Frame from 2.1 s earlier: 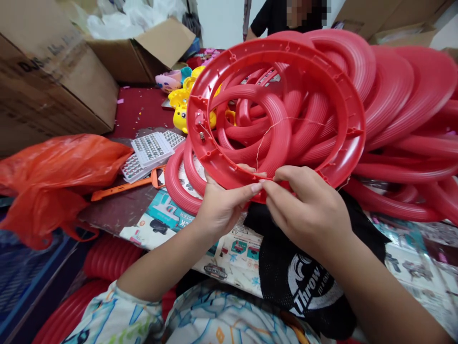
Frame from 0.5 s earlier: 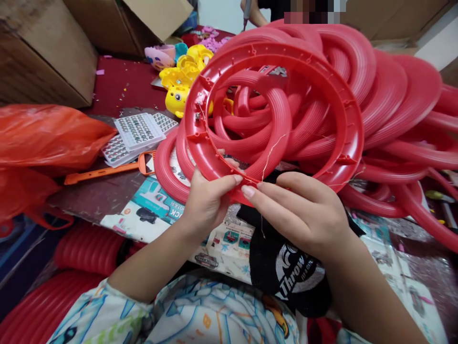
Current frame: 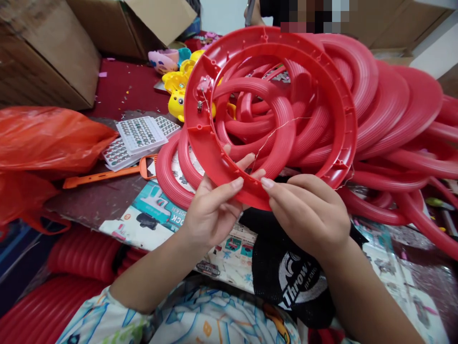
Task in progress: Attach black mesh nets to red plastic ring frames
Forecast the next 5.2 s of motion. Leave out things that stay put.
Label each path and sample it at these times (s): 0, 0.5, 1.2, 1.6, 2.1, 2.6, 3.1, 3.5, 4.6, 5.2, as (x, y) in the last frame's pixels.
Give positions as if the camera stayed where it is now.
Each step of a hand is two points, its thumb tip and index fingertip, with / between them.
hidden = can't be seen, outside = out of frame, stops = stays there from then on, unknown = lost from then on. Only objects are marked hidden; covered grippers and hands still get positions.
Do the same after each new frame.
red plastic ring frame with thin wire: (270, 117) (277, 133) (272, 135) (269, 137) (270, 137) (265, 135) (269, 135) (264, 125) (259, 132) (264, 138)
left hand: (248, 179)/(237, 154) (257, 186)/(238, 174) (253, 187)/(236, 177) (256, 189)/(224, 162) (250, 187)/(222, 166) (247, 186)/(220, 166) (249, 189)/(226, 167) (264, 183)/(236, 163) (215, 162)/(214, 152) (252, 186)/(233, 180)
right hand: (269, 194)/(260, 182) (264, 200)/(257, 188) (270, 204)/(256, 186) (273, 196)/(266, 186) (272, 201)/(265, 198) (270, 206)/(265, 201) (265, 203)/(259, 195) (264, 194)/(257, 171) (274, 189)/(272, 160) (257, 205)/(247, 189)

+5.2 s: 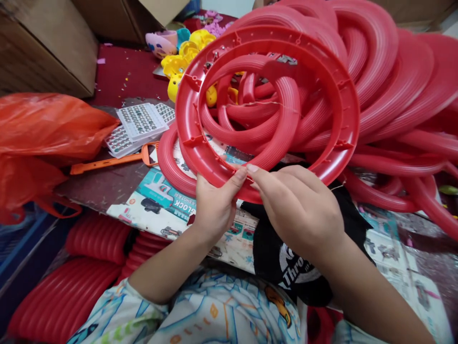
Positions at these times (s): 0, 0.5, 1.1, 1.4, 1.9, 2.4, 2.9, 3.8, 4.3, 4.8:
red plastic ring frame with thin wire: (268, 114) (267, 120) (260, 118) (259, 118) (261, 121) (246, 109) (251, 121) (252, 115) (231, 118) (224, 116)
left hand: (254, 166)/(235, 162) (245, 165)/(229, 157) (244, 171)/(229, 161) (244, 174)/(229, 166) (248, 179)/(224, 163) (248, 180)/(229, 171) (245, 175)/(218, 163) (221, 162)/(220, 150) (230, 177)/(216, 164) (226, 182)/(212, 172)
right hand: (260, 186)/(249, 168) (260, 186)/(248, 173) (253, 196)/(242, 181) (255, 189)/(250, 174) (255, 197)/(246, 185) (253, 188)/(248, 169) (269, 186)/(259, 171) (266, 183)/(251, 173) (247, 194)/(226, 186) (261, 190)/(248, 175)

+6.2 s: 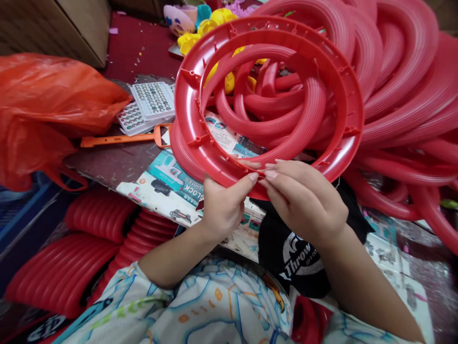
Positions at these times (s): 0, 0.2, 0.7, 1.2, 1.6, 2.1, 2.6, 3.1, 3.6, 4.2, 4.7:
red plastic ring frame with thin wire: (269, 108) (270, 109) (270, 112) (269, 114) (258, 110) (258, 109) (257, 105) (264, 110) (266, 112) (263, 109) (255, 109)
left hand: (262, 170)/(253, 164) (261, 167)/(247, 148) (264, 172)/(258, 167) (260, 172)/(254, 166) (258, 176)/(253, 172) (261, 176)/(255, 172) (260, 179)/(249, 172) (259, 184)/(252, 176) (260, 185)/(252, 175) (257, 179)/(252, 173) (255, 183)/(250, 175)
right hand: (267, 187)/(265, 180) (272, 181)/(276, 185) (279, 183)/(280, 184) (277, 186)/(278, 185) (276, 192)/(275, 192) (274, 189)/(271, 189) (274, 186)/(274, 183) (269, 188)/(274, 190) (272, 195)/(270, 190) (272, 191)/(272, 195) (273, 189)/(271, 183)

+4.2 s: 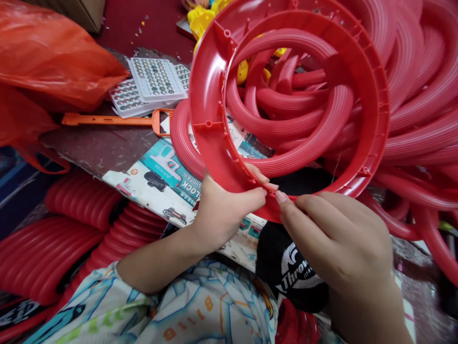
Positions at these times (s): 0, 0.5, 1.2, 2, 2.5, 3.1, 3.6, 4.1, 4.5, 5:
red plastic ring frame with thin wire: (289, 105) (280, 103) (277, 103) (297, 118) (303, 120) (307, 122) (307, 124) (298, 119) (291, 115) (295, 113)
left hand: (268, 187)/(265, 180) (267, 191)/(265, 183) (265, 189)/(270, 182) (260, 181)/(254, 172) (239, 169)/(238, 151) (244, 168)/(231, 142) (235, 168)/(228, 142) (243, 172)/(233, 145) (232, 167)/(233, 139) (281, 194)/(263, 172)
right hand: (287, 204)/(283, 206) (287, 201)/(286, 194) (286, 211)/(283, 203) (297, 215)/(290, 207) (300, 217)/(288, 207) (291, 212)/(284, 207) (299, 207)/(298, 209) (308, 205)/(306, 217) (302, 199)/(302, 187) (292, 192)/(290, 194)

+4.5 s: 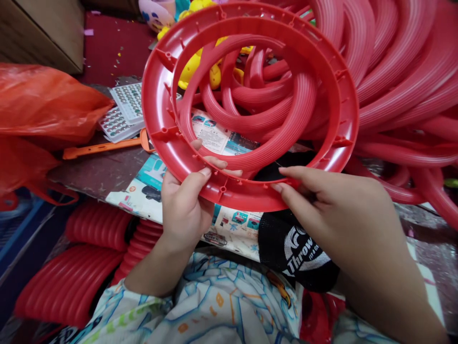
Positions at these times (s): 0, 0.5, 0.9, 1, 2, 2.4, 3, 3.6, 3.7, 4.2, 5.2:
red plastic ring frame with thin wire: (250, 106) (254, 104) (254, 102) (254, 102) (249, 100) (268, 110) (261, 108) (251, 105) (250, 104) (236, 98) (225, 88)
left hand: (209, 163)/(203, 138) (258, 179)/(238, 163) (256, 173)/(237, 161) (253, 172)/(235, 162) (237, 172)/(214, 155) (262, 175)/(227, 152) (255, 174)/(225, 157) (254, 178)/(219, 156) (254, 178)/(217, 150) (253, 183)/(230, 174) (255, 181)/(210, 152)
right hand: (282, 180)/(282, 170) (270, 176)/(272, 179) (265, 183)/(266, 171) (268, 187)/(267, 171) (274, 175)/(271, 180) (261, 177)/(263, 178) (260, 185)/(262, 178) (283, 186)/(289, 207) (284, 188)/(290, 209) (281, 184)/(300, 212) (275, 183)/(289, 171)

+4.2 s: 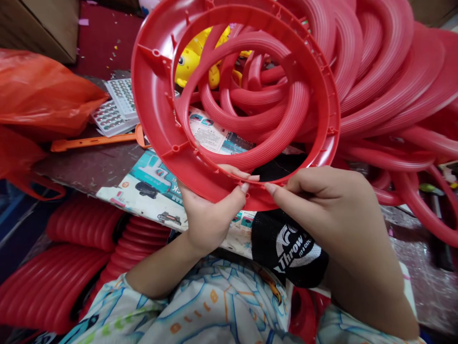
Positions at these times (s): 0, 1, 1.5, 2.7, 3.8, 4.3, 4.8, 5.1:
red plastic ring frame with thin wire: (235, 97) (225, 88) (247, 92) (243, 97) (260, 107) (258, 107) (251, 107) (248, 107)
left hand: (249, 180)/(227, 170) (251, 178)/(208, 149) (250, 175)/(219, 144) (248, 179)/(226, 167) (258, 173)/(220, 144) (251, 174)/(222, 149) (249, 176)/(220, 151) (248, 178)/(217, 151)
right hand: (275, 181)/(291, 208) (269, 181)/(283, 170) (263, 170)/(270, 171) (270, 180)/(269, 187) (265, 174)/(264, 179) (272, 179)/(267, 183) (280, 178)/(278, 189) (275, 182)/(283, 187)

